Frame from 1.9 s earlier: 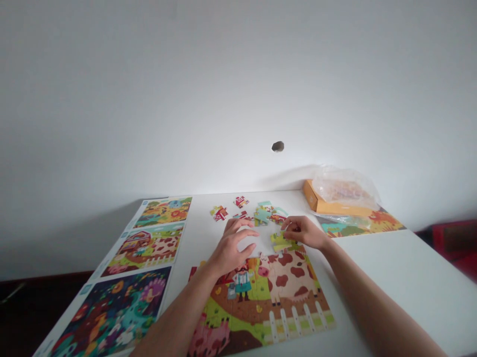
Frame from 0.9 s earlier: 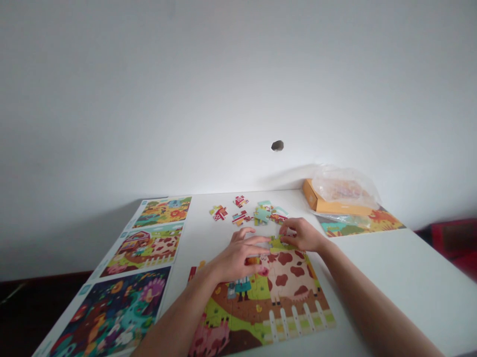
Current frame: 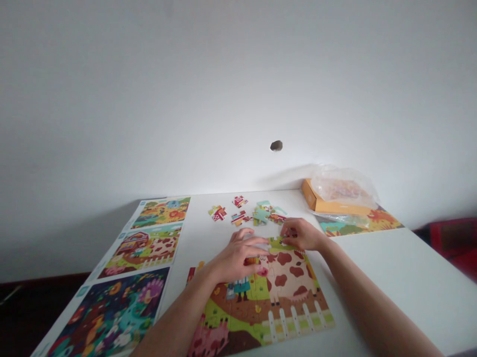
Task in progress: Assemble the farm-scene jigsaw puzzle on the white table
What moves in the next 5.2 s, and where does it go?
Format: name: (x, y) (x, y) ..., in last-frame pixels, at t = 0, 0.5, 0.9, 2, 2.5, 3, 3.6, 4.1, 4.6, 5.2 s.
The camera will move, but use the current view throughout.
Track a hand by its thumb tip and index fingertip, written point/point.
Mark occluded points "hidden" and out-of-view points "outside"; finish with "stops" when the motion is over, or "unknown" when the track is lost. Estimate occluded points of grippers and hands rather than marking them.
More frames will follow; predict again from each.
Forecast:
left hand: (262, 269)/(271, 256) (261, 268)/(270, 256) (249, 237)/(249, 244) (239, 230)/(226, 240) (238, 230)/(225, 237) (238, 231)/(227, 237) (216, 215)/(215, 225) (230, 223)/(229, 220) (229, 225)/(230, 225) (234, 226)/(234, 221)
right hand: (285, 241)/(284, 238) (272, 252)/(276, 232) (286, 226)/(294, 230) (272, 238)/(280, 233) (265, 238)/(270, 234) (270, 238)/(277, 238) (277, 221)/(282, 231) (276, 218)/(283, 228) (276, 218)/(276, 216) (280, 212)/(280, 215)

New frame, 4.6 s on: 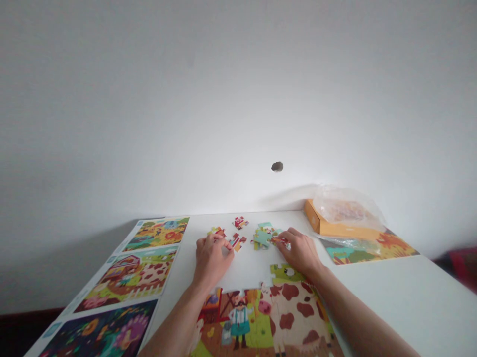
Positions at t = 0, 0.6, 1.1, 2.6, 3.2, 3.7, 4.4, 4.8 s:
red striped barn puzzle piece: (237, 242) (238, 245) (243, 246) (258, 255) (259, 255) (257, 259) (260, 272) (259, 272)
left hand: (230, 248)/(230, 249) (235, 250)/(235, 244) (233, 249)/(243, 243) (252, 255)/(250, 262) (252, 255)/(254, 255) (251, 262)/(258, 250) (253, 278)/(263, 265) (254, 279)/(264, 268)
right hand: (279, 241)/(279, 239) (284, 235)/(284, 238) (289, 236)/(289, 241) (264, 248)/(273, 260) (269, 245)/(274, 258) (267, 252)/(273, 264) (271, 267)/(277, 273) (271, 268)/(275, 272)

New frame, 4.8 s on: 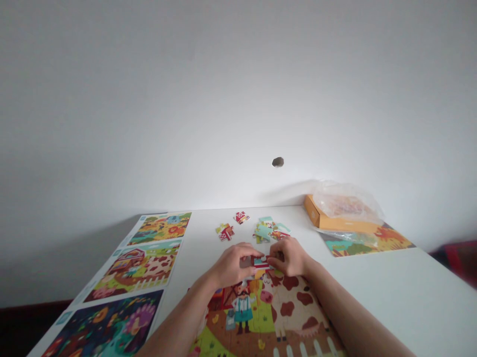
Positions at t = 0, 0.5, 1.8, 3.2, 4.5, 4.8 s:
red striped barn puzzle piece: (260, 264) (260, 266) (235, 231) (244, 236) stops
light teal puzzle piece: (264, 231) (264, 231) (264, 231) (262, 263) (264, 269) (264, 267)
left hand: (255, 271)/(265, 260) (256, 272)/(263, 266) (230, 231)/(230, 228) (256, 260)/(260, 254) stops
right hand: (272, 261)/(276, 264) (273, 266)/(266, 256) (277, 235)/(274, 232) (265, 252)/(261, 248) (265, 260)/(268, 256) (265, 259)/(264, 257)

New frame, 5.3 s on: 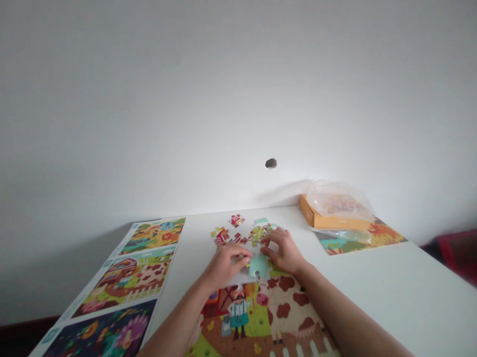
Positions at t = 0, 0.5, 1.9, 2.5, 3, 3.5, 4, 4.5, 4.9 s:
light teal puzzle piece: (258, 266) (240, 247) (241, 239) stops
yellow-green patterned puzzle piece: (257, 235) (257, 235) (260, 253) (255, 259) (258, 269) stops
left hand: (249, 258)/(253, 257) (242, 250)/(244, 243) (252, 258)/(251, 254) (248, 253)/(251, 251) (253, 263)/(255, 254) (253, 264)/(255, 255) (257, 273)/(255, 264) (259, 283)/(254, 263) (259, 282)/(254, 264)
right hand: (264, 248)/(262, 245) (264, 251)/(259, 242) (263, 242)/(262, 241) (259, 260)/(252, 245) (262, 261)/(261, 261) (263, 262)/(261, 260) (266, 266)/(265, 263) (265, 265)/(263, 261) (269, 239)/(268, 242)

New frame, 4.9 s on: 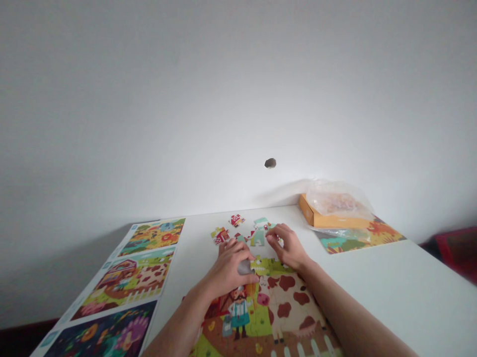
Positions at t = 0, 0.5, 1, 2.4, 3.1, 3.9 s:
left hand: (260, 282)/(254, 264) (260, 283)/(257, 263) (259, 281)/(263, 265) (256, 269)/(254, 267) (256, 267)/(254, 266) (251, 266)/(249, 267)
right hand: (269, 239)/(268, 242) (292, 223)/(284, 229) (304, 221)/(295, 230) (261, 263)/(261, 225) (264, 257)/(260, 229) (270, 264)/(259, 243)

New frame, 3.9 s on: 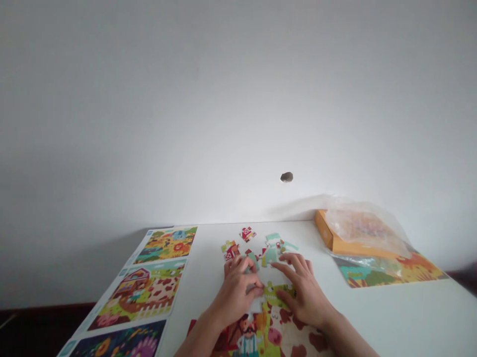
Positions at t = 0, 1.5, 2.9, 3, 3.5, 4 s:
left hand: (262, 291)/(260, 292) (249, 275)/(247, 278) (248, 270)/(244, 272) (243, 269)/(244, 270) (220, 271)/(229, 264) (247, 288)/(252, 277)
right hand: (283, 293)/(272, 266) (271, 300)/(269, 266) (270, 285)/(270, 261) (270, 281)/(273, 260) (279, 273)/(273, 264) (278, 270)/(276, 265)

